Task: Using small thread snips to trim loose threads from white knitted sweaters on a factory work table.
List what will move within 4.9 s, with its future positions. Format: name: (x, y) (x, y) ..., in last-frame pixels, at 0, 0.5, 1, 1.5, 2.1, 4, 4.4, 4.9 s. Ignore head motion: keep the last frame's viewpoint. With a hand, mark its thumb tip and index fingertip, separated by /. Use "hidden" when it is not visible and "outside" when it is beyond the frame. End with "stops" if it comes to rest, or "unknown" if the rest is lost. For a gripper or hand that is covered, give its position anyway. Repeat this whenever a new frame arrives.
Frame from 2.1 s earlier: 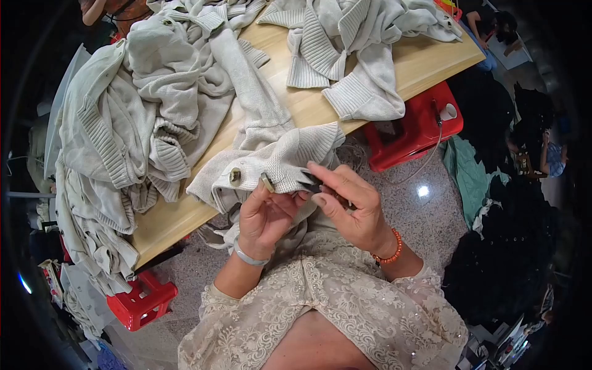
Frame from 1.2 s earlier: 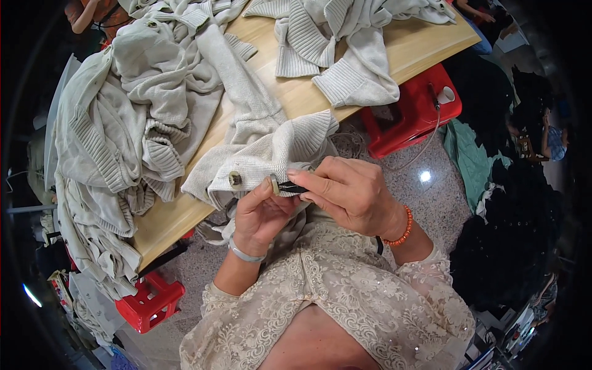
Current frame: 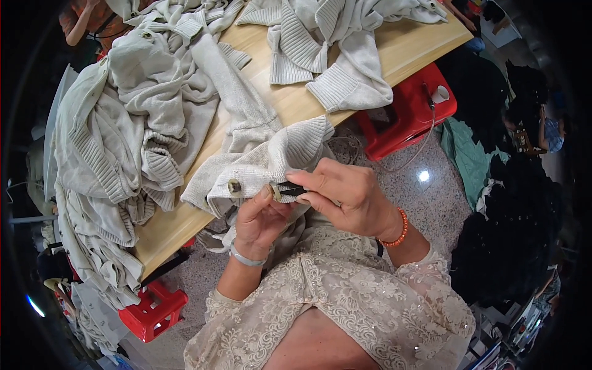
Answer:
small black thread snips: (295, 190) (318, 168) (340, 140) (333, 177) (331, 173) (317, 183) (313, 197) (329, 192)
left hand: (258, 191)/(277, 175) (265, 195)/(277, 168) (234, 190)/(250, 158) (286, 192)/(294, 174) (272, 191)/(290, 167) (276, 191)/(296, 174) stops
right hand: (311, 194)/(297, 173) (318, 163)/(312, 141) (324, 146)/(322, 148) (308, 180)/(306, 173) (312, 170)/(310, 146) (328, 192)/(317, 175) (325, 200)/(313, 182) (320, 210)/(315, 176)

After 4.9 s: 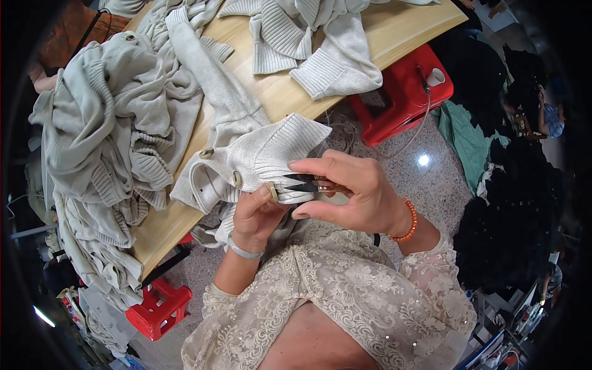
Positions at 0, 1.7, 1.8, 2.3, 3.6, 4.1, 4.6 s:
small black thread snips: (313, 185) (441, 99) (394, 116) (218, 191) (349, 289) (508, 268) (516, 41)
white knitted cardigan with buttons: (252, 157) (264, 156) (262, 163) (251, 172) (213, 346) (309, 203) (166, 49)
left hand: (260, 190)/(282, 167) (252, 222)/(228, 207) (254, 230)/(223, 212) (260, 235)/(236, 214) (224, 277)/(220, 218) (368, 276)/(356, 139) unknown
right hand: (305, 204)/(296, 169) (417, 95)/(418, 84) (375, 112)/(376, 91) (233, 195)/(206, 172) (305, 316)/(273, 293) (367, 302)/(394, 229) (485, 0)/outside

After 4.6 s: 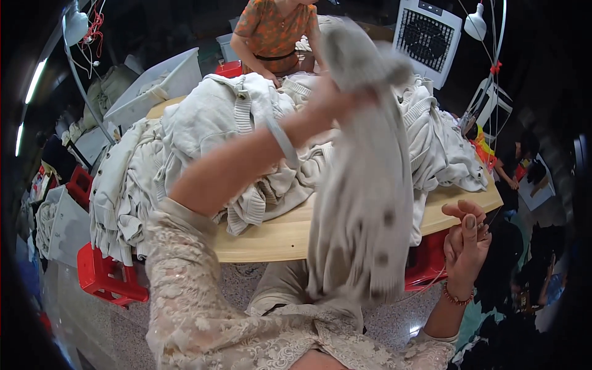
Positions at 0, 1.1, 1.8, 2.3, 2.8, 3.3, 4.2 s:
small black thread snips: (481, 227) hidden outside (481, 328) (481, 302) (441, 233) hidden
white knitted cardigan with buttons: (363, 176) (290, 120) stops
white knitted cardigan with buttons: (388, 161) (388, 161) (388, 161) (388, 161) (383, 143) (374, 173) (374, 155)
left hand: (370, 100)/(370, 81) (248, 143)/(258, 116) (314, 246)/(335, 228) (378, 171)/(364, 156) (364, 115)/(364, 118) (327, 175)/(330, 161) (361, 218)/(367, 202)

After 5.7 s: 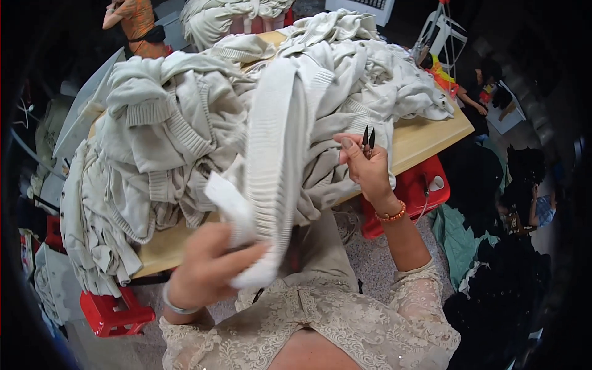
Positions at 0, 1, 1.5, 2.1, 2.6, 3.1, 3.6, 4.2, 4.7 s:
small black thread snips: (368, 143) (406, 179) (405, 199) (417, 202) (429, 205) (337, 274) (380, 263) (473, 223) (393, 196)
white knitted cardigan with buttons: (282, 166) (292, 209) (272, 227) (335, 235) (294, 250) (313, 219) (318, 219) (310, 241) (308, 202)
left hand: (258, 273)/(260, 243) (187, 264)/(184, 242) (114, 320)/(88, 294) (86, 299)/(70, 277) (140, 269)/(139, 237) (291, 303)/(312, 296) (300, 277)/(302, 265) (149, 280)/(146, 258) (236, 238)/(235, 227)
right hand: (344, 141)/(334, 138) (395, 182)/(393, 177) (392, 212)/(389, 209) (491, 245)/(480, 234) (424, 205)/(411, 195) (329, 303)/(307, 281) (346, 256)/(361, 235) (451, 198)/(459, 185) (379, 195)/(384, 174)

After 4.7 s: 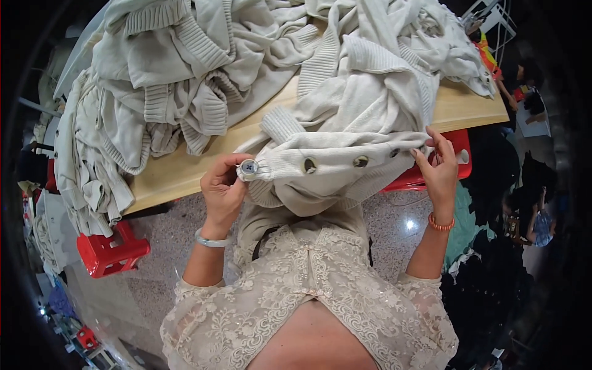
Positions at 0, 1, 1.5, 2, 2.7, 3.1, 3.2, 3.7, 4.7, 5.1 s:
small black thread snips: (433, 157) (300, 209) (312, 186) (316, 183) (315, 191) (314, 196) (307, 209) (341, 197) (349, 200) (334, 193)
white knitted cardigan with buttons: (342, 139) (325, 140) (324, 139) (322, 144) (350, 137) (365, 137) (357, 143) (336, 137) stops
left hand: (247, 170)/(248, 158) (257, 194)/(262, 185) (262, 202)/(271, 188) (263, 201)/(281, 185) (272, 199)/(282, 190) (272, 199)/(278, 187) (280, 198)/(285, 186) (307, 195)/(308, 189) (293, 183)/(298, 175) (299, 184)/(300, 176)
right hand: (418, 151)/(428, 130) (290, 202)/(282, 184) (289, 195)/(285, 175) (300, 198)/(299, 161) (304, 212)/(305, 185) (306, 210)/(314, 179) (303, 215)/(312, 184) (328, 193)/(324, 174) (326, 193)/(325, 177) (332, 192)/(327, 172)

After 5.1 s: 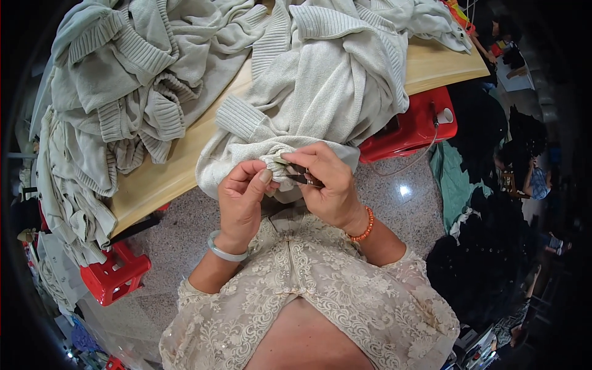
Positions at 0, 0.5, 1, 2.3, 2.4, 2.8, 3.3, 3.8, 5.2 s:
small black thread snips: (304, 176) (314, 169) (318, 162) (296, 168) (295, 168) (295, 168) (299, 169) stops
left hand: (264, 173)/(265, 163) (272, 178)/(273, 156) (270, 179)/(272, 165) (274, 175)/(278, 164) stops
right hand: (303, 175)/(291, 154) (294, 167)/(290, 159) (316, 170)/(313, 139) (308, 177)/(303, 152) (307, 177)/(303, 152) (306, 178)/(303, 156) (309, 177)/(305, 155) (311, 179)/(309, 156) (311, 179)/(307, 160)

